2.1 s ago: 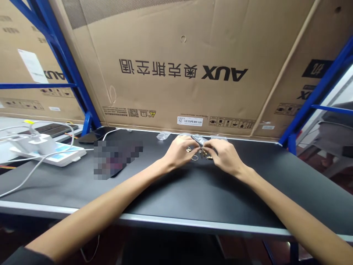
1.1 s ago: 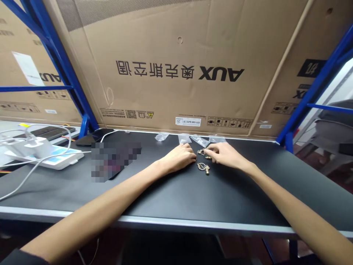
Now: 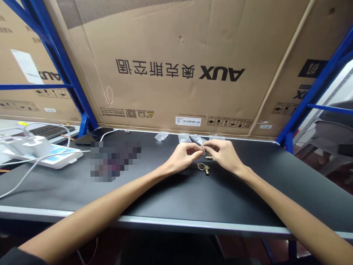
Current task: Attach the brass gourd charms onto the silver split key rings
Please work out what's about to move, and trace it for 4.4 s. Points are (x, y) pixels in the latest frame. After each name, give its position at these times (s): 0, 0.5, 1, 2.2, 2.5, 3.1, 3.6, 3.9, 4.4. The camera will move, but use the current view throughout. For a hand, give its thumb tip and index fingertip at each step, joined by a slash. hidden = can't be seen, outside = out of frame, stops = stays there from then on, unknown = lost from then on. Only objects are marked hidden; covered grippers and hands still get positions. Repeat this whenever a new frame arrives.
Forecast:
key ring with brass gourd charms: (202, 150) (200, 151) (196, 149) (199, 152) (195, 149) (197, 149) stops
left hand: (205, 152)/(205, 155) (202, 152)/(201, 154) (199, 151)/(198, 150) (197, 154)/(199, 157) (196, 147)/(196, 151) (197, 148)/(197, 150) (201, 154)/(200, 156) (200, 153)/(200, 156) (198, 149)/(197, 152)
right hand: (205, 147)/(201, 148) (204, 148)/(201, 150) (216, 153)/(218, 157) (204, 150)/(202, 152) (204, 150)/(200, 150) (219, 153)/(219, 157) (207, 148)/(206, 150) (204, 150)/(203, 152) (208, 153)/(206, 152)

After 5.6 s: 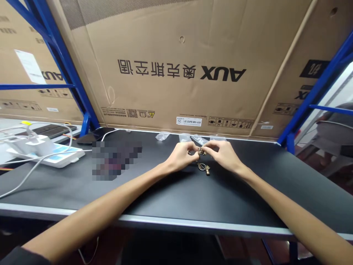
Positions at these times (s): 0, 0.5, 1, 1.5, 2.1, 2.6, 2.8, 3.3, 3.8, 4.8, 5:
key ring with brass gourd charms: (200, 151) (200, 153) (199, 155) (199, 150) (198, 151) (196, 149) (195, 149) (186, 173) stops
key ring with brass gourd charms: hidden hidden hidden hidden hidden hidden hidden (201, 151) (204, 160) stops
key ring with brass gourd charms: hidden hidden hidden hidden hidden hidden hidden (188, 151) (184, 155) (179, 158) (179, 158)
left hand: (199, 154)/(199, 155) (200, 154)/(198, 156) (200, 151)/(200, 155) (198, 149)/(199, 151) (196, 146)/(194, 151) (197, 145)/(194, 152) (198, 144)/(194, 149) (192, 165)/(191, 169) (186, 152)/(184, 157) (168, 143)/(166, 148) (168, 144)/(166, 149)
right hand: (204, 148)/(201, 151) (202, 149)/(200, 152) (202, 150)/(201, 152) (204, 148)/(202, 150) (204, 150)/(201, 151) (202, 151)/(199, 152) (204, 149)/(201, 150) (203, 154)/(199, 151) (210, 154)/(205, 159) (222, 149)/(221, 154) (222, 148)/(220, 154)

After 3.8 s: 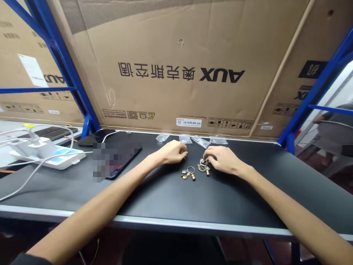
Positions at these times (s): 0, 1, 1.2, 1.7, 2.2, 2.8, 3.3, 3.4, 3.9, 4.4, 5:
key ring with brass gourd charms: (204, 161) (206, 162) (206, 162) (206, 162) (206, 162) (206, 162) (205, 160) (204, 159) (202, 153) (196, 151) (198, 151)
left hand: (186, 153)/(184, 158) (168, 145)/(166, 150) (168, 145)/(167, 150) (169, 145)/(166, 151) (169, 145)/(166, 151) (169, 145)/(166, 151) (169, 143)/(167, 150) (172, 140)/(169, 148) (199, 151)/(200, 151) (195, 144)/(197, 145) (198, 145)/(198, 148)
right hand: (210, 155)/(205, 160) (222, 149)/(221, 155) (222, 149)/(221, 155) (222, 149)/(221, 155) (222, 149)/(221, 155) (215, 152)/(211, 156) (204, 158)/(205, 160) (204, 156)/(206, 158) (202, 150)/(204, 153) (199, 151)/(195, 145) (196, 154)/(194, 158)

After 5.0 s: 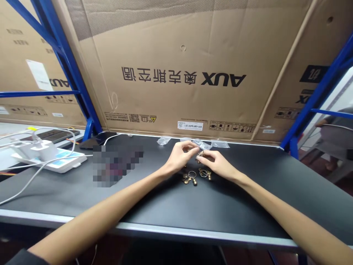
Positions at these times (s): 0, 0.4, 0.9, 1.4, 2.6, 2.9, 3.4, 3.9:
right hand: (198, 158)/(196, 162) (198, 157)/(194, 157) (202, 155)/(201, 163) (203, 153)/(200, 162) (203, 154)/(202, 163) (203, 152)/(204, 161) (201, 154)/(205, 164) (199, 159)/(205, 168)

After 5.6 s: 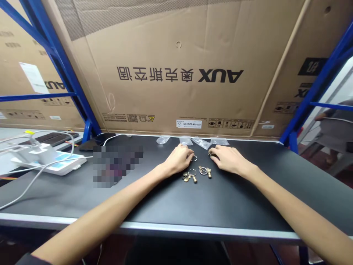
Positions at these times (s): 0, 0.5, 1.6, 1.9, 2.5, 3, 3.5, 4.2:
key ring with brass gourd charms: (205, 172) (205, 171) (200, 155) (203, 153) (203, 151) (203, 151) stops
left hand: (193, 155)/(196, 157) (202, 165)/(203, 167) (207, 158)/(202, 160) (206, 153)/(205, 157) (204, 151)/(203, 154) (204, 151)/(205, 155) (204, 152)/(202, 156) (196, 150)/(198, 151)
right hand: (212, 156)/(211, 156) (209, 151)/(205, 154) (204, 154)/(200, 157) (203, 154)/(199, 155) (206, 152)/(206, 158) (207, 153)/(207, 157) (206, 154)/(207, 159) (205, 153)/(210, 160)

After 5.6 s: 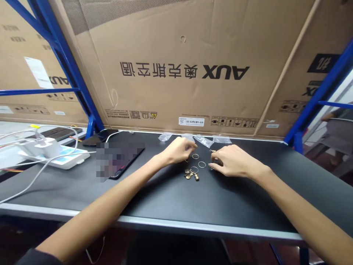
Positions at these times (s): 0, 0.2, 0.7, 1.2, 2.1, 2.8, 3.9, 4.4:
key ring with brass gourd charms: hidden (185, 159) (186, 157) (191, 151) (204, 147) (204, 148) (203, 151) (202, 152)
left hand: (193, 150)/(198, 152) (187, 159)/(187, 159) (183, 156)/(183, 159) (198, 145)/(192, 146) (204, 144)/(202, 150) (204, 149)/(203, 151) (205, 147)/(203, 151) (204, 146)/(204, 147)
right hand: (211, 164)/(218, 165) (209, 159)/(215, 163) (206, 159)/(213, 165) (204, 151)/(201, 148) (207, 148)/(202, 150) (207, 150)/(202, 151) (201, 154)/(207, 164) (204, 152)/(208, 160)

